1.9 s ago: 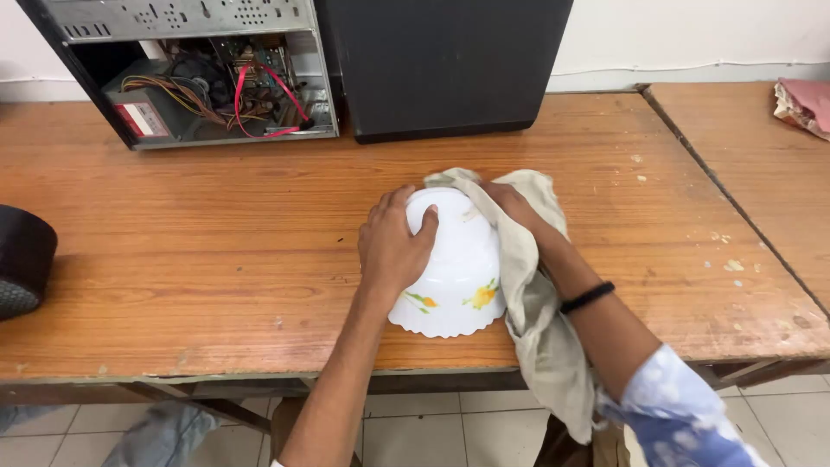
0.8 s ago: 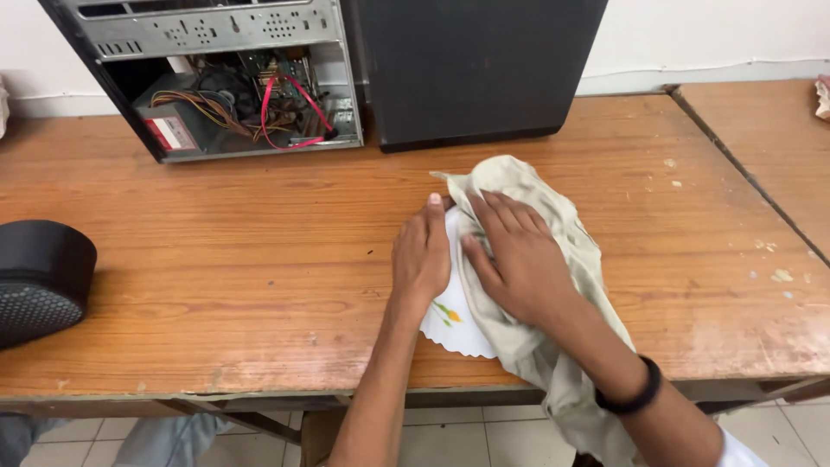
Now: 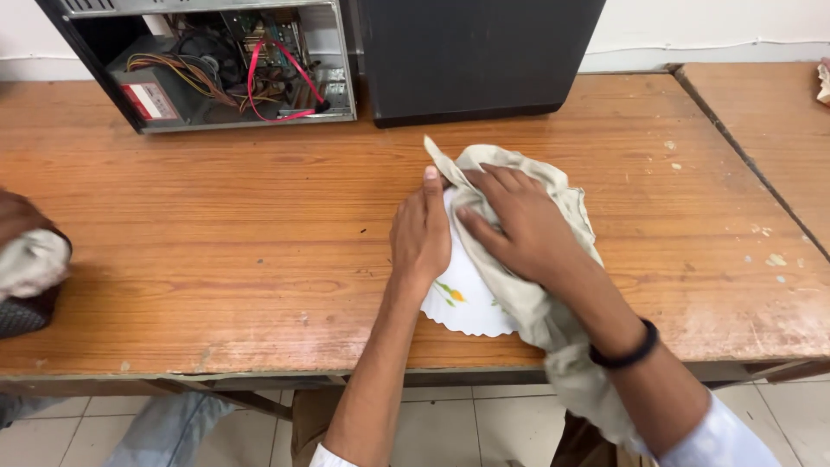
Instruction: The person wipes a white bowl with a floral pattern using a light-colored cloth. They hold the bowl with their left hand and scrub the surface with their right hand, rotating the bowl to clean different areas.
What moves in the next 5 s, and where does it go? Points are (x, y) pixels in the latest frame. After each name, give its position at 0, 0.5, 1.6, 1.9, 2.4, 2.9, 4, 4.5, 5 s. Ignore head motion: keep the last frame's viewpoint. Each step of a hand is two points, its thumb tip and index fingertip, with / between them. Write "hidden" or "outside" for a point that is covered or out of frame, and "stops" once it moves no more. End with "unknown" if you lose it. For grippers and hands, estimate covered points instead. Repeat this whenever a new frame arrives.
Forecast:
white floral bowl: (469, 262) (460, 266) (471, 266) (470, 265) (469, 261) (494, 263) (497, 255) (494, 260) (494, 262)
light beige cloth: (538, 279) (520, 268) (519, 274) (522, 281) (514, 265) (557, 266) (557, 281) (575, 293) (555, 287)
left hand: (430, 171)/(451, 202) (401, 181)/(430, 183) (405, 187)/(447, 189) (403, 188)/(439, 199) (401, 186)/(437, 213) (450, 197)/(465, 190) (481, 214)/(475, 178) (460, 207)/(480, 183) (453, 204)/(475, 181)
right hand: (463, 215)/(469, 172) (432, 215)/(446, 169) (451, 241)/(457, 183) (485, 266)/(455, 198) (452, 227)/(433, 190) (534, 227)/(538, 196) (508, 194)/(527, 158) (500, 242)/(539, 174) (482, 243)/(534, 171)

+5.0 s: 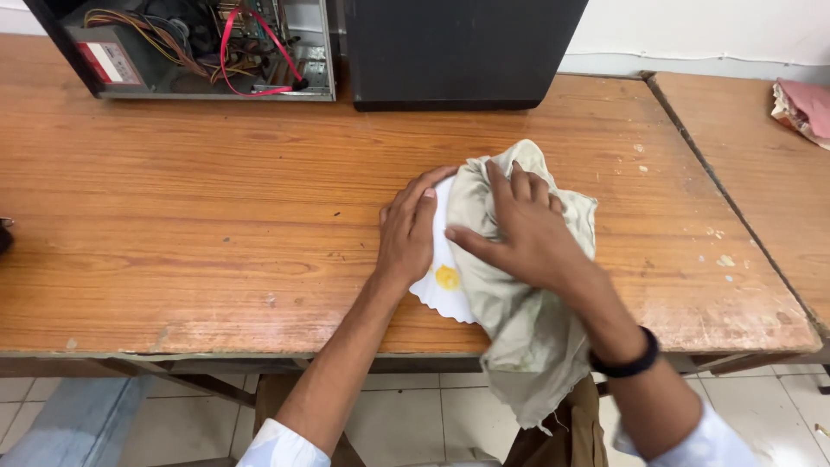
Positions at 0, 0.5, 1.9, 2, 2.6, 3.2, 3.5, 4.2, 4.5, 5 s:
light beige cloth: (523, 279) (517, 281) (538, 307) (532, 282) (546, 310) (549, 282) (529, 301) (561, 302) (544, 306) (556, 283)
left hand: (427, 191)/(450, 170) (423, 192)/(448, 171) (463, 191)/(441, 172) (462, 194)/(443, 171) (458, 184)/(446, 171) (458, 182)/(455, 166) (454, 175)/(451, 160) (459, 179)/(443, 157) (492, 211)/(463, 175) (483, 200)/(477, 168)
right hand: (454, 232)/(508, 163) (431, 223)/(488, 164) (524, 232)/(549, 205) (509, 227)/(532, 188) (541, 207)/(531, 203) (523, 177)/(497, 187) (520, 202)/(532, 183) (540, 219)/(539, 213) (537, 225)/(540, 205) (531, 194)/(510, 183)

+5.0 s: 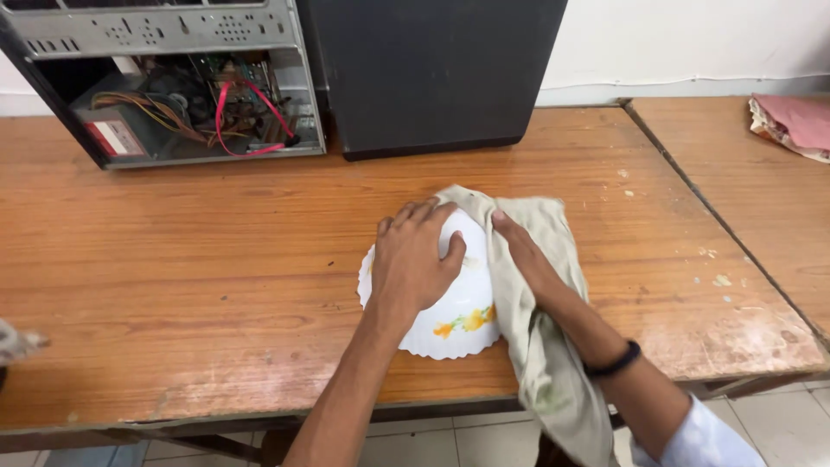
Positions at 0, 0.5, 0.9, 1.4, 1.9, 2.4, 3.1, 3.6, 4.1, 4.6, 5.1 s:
light beige cloth: (539, 311) (529, 310) (544, 346) (533, 314) (500, 310) (544, 324) (536, 325) (513, 333) (531, 338) (515, 337) (526, 328)
left hand: (455, 237)/(449, 207) (462, 242)/(457, 211) (445, 232)/(398, 202) (434, 233)/(409, 203) (440, 244)/(408, 211) (428, 232)/(412, 208) (433, 234)/(432, 213) (440, 237)/(410, 226) (432, 227)/(432, 212) (422, 231)/(400, 215) (423, 235)/(415, 211)
right hand: (504, 227)/(487, 216) (490, 212)/(476, 214) (514, 253)/(514, 228) (472, 237)/(475, 212) (471, 236)/(466, 204) (512, 247)/(505, 232) (480, 249)/(476, 224) (495, 268)/(505, 238) (485, 262)/(483, 235) (486, 274)/(503, 243) (481, 246)/(477, 224)

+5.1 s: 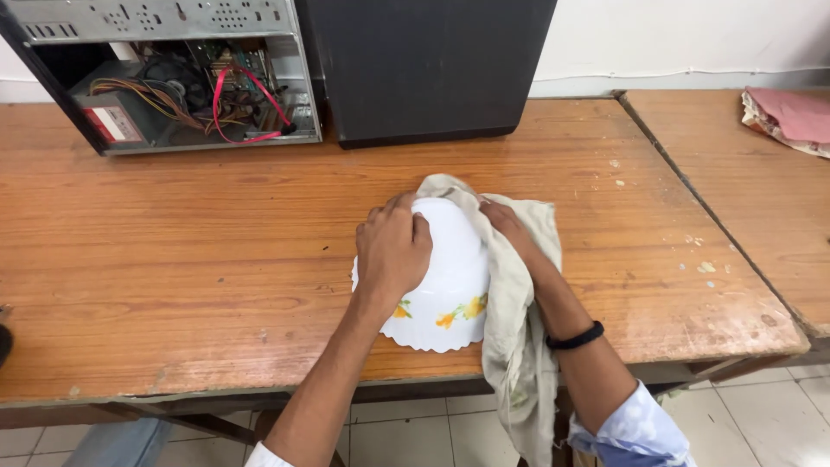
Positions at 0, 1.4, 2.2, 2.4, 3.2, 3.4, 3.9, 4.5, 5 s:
white floral bowl: (428, 275) (409, 275) (414, 260) (416, 259) (403, 258) (411, 265) (408, 268) (408, 267) (419, 272)
light beige cloth: (516, 309) (493, 301) (513, 325) (495, 278) (490, 332) (487, 286) (509, 328) (482, 300) (512, 321)
left hand: (416, 217)/(409, 194) (414, 213)/(397, 210) (395, 206)/(385, 203) (392, 190)/(393, 204) (406, 202)/(387, 194) (412, 205)/(403, 197) (416, 202)/(436, 194) (401, 224)/(392, 198) (404, 217)/(406, 198)
right hand: (473, 230)/(470, 209) (463, 236)/(464, 206) (480, 251)/(489, 221) (443, 201)/(440, 182) (459, 228)/(465, 200) (432, 192)/(427, 176) (471, 220)/(489, 199) (443, 263)/(456, 218) (467, 208)/(457, 200)

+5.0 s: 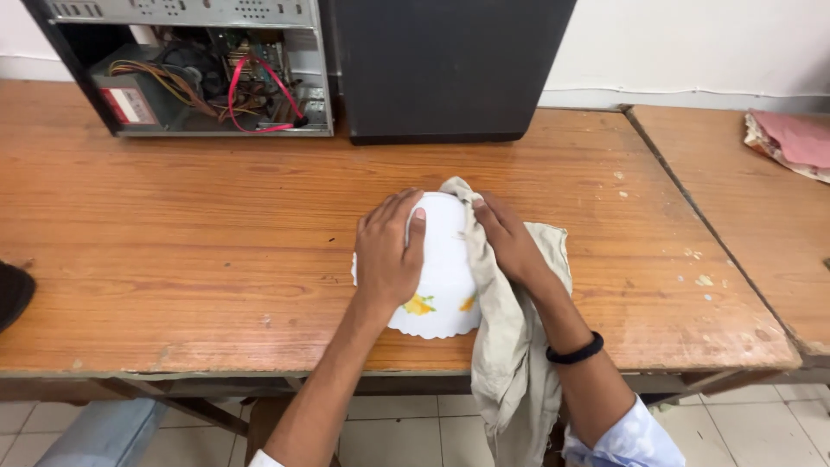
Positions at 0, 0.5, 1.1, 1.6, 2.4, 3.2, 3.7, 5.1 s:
white floral bowl: (428, 265) (430, 277) (435, 262) (421, 264) (408, 263) (419, 257) (427, 266) (405, 278)
light beige cloth: (515, 318) (501, 296) (537, 328) (510, 308) (497, 307) (501, 316) (514, 316) (498, 324)
left hand: (416, 211)/(419, 193) (426, 229)/(433, 199) (411, 221)/(378, 204) (423, 218)/(402, 194) (392, 205)/(377, 196) (418, 204)/(399, 189) (412, 201)/(412, 194) (412, 224)/(390, 204)
right hand: (477, 206)/(467, 199) (458, 211)/(464, 188) (505, 243)/(505, 231) (445, 189)/(444, 187) (446, 183)/(446, 191) (479, 224)/(489, 210) (477, 196)/(459, 206) (466, 253)/(472, 228)

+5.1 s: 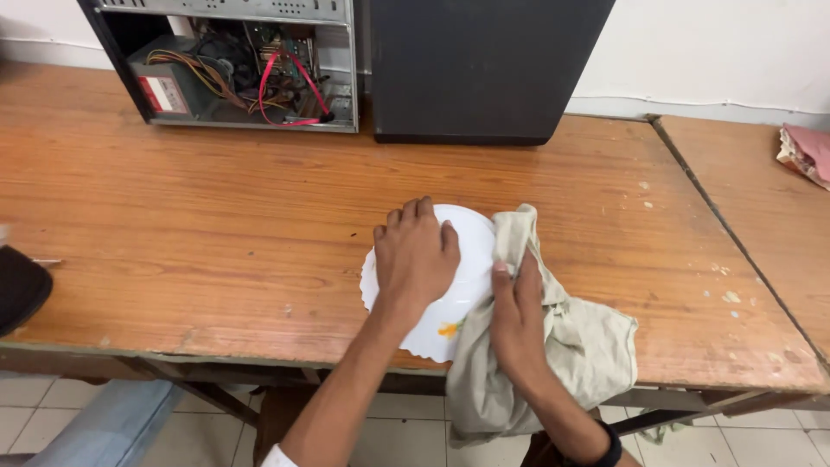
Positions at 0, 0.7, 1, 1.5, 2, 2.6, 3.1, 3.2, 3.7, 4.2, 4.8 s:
white floral bowl: (433, 280) (436, 276) (434, 280) (446, 267) (438, 272) (440, 256) (438, 253) (433, 256) (436, 260) (445, 266) (447, 267)
light beige cloth: (529, 335) (522, 306) (517, 325) (527, 330) (521, 309) (519, 340) (529, 328) (532, 335) (534, 335) (548, 342) (576, 225)
left hand: (444, 226)/(422, 204) (441, 216)/(443, 196) (439, 217)/(443, 198) (423, 198)/(409, 186) (460, 226)/(438, 192) (442, 203)/(408, 195) (433, 190)/(426, 180) (434, 191)/(432, 180) (437, 216)/(410, 188) (430, 209)/(426, 189) (437, 212)/(431, 189)
right hand: (501, 259)/(506, 233) (497, 237)/(493, 216) (487, 202)/(467, 214) (517, 237)/(503, 231) (486, 192)/(478, 186) (504, 255)/(521, 237) (498, 195)/(484, 202) (506, 209)/(489, 223) (508, 224)/(502, 210) (506, 211)/(491, 222) (658, 54)/(655, 77)

